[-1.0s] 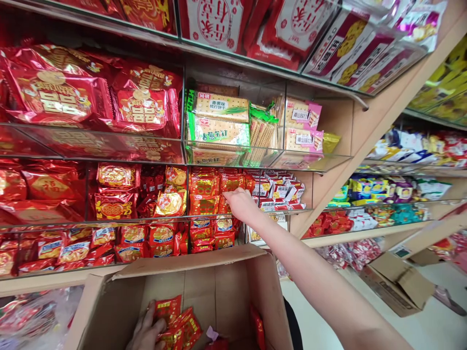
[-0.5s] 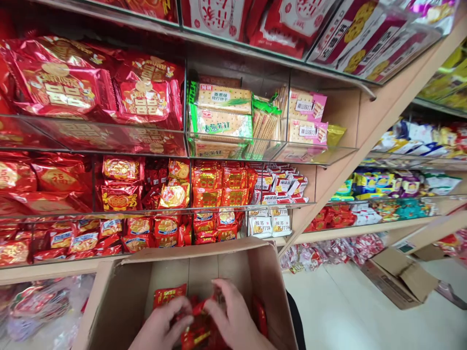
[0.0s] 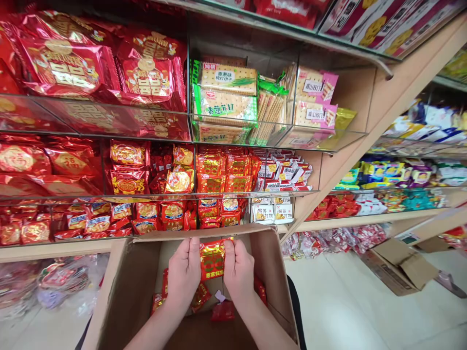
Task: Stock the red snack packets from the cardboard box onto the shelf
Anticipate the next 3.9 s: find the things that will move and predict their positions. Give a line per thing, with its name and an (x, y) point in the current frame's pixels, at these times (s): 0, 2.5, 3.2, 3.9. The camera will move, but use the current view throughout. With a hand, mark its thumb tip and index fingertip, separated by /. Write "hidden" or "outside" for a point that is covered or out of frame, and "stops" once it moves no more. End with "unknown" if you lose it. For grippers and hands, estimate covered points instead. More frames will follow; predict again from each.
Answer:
red and gold snack packet: hidden (190, 290) (208, 281) (215, 264)
right hand: (227, 246)/(227, 260) (192, 311)/(194, 277) (220, 251)/(224, 262) (227, 248)/(227, 248)

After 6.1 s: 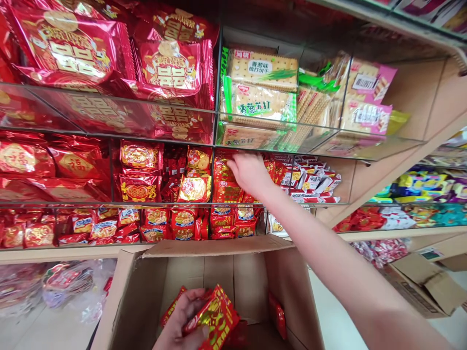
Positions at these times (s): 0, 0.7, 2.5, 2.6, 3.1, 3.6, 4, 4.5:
red and gold snack packet: hidden (238, 281) (254, 166) (254, 165) hidden hidden hidden hidden
red and gold snack packet: hidden (207, 306) (207, 306) (207, 306) (205, 311) (207, 313) (219, 276) (221, 289)
red and gold snack packet: (173, 307) (173, 307) (173, 307) (173, 307) (185, 306) (188, 321) (214, 330) outside
right hand: (230, 166)/(230, 166) (256, 259)/(253, 261) (244, 146)/(245, 146) (243, 144)/(246, 144) (225, 301)/(217, 289) (217, 320)/(216, 303) (238, 284)/(245, 291) (244, 278)/(243, 294)

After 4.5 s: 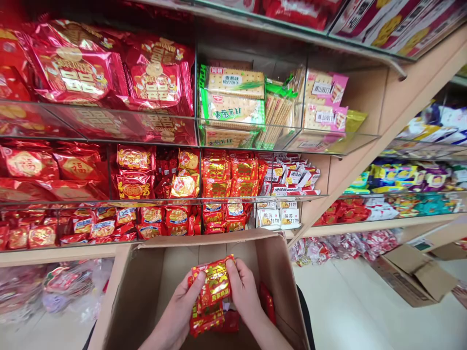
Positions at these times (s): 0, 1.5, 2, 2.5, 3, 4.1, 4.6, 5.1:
red and gold snack packet: (215, 281) (226, 168) hidden hidden hidden hidden hidden hidden
red and gold snack packet: (206, 318) hidden (194, 278) (215, 252) (224, 245) (217, 170) stops
right hand: (229, 262)/(228, 277) (217, 160)/(219, 162) (209, 255)/(211, 232) (234, 248)/(238, 262) (243, 242)/(242, 233) (226, 165)/(221, 158) (222, 209)/(219, 207) (220, 322)/(220, 298)

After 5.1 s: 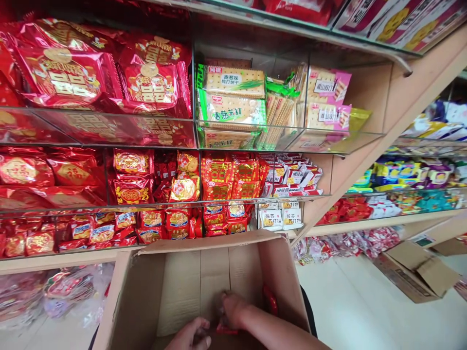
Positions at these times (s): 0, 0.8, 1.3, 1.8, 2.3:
red and gold snack packet: (225, 325) (233, 314) (229, 282) (230, 260) (230, 279)
left hand: (209, 337)/(211, 331) (212, 326)/(211, 311) (215, 266)/(221, 272) (208, 242)/(217, 246) (228, 270)/(227, 263)
right hand: (224, 324)/(223, 300) (229, 318)/(229, 314) (238, 259)/(241, 278) (243, 249)/(242, 262) (237, 280)/(240, 268)

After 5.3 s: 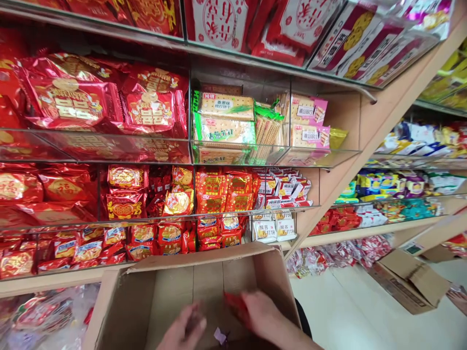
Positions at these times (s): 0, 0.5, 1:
red and gold snack packet: (237, 307) (222, 284) (213, 281)
right hand: (243, 307)/(242, 308) (241, 267)/(236, 283) (237, 279)/(229, 291)

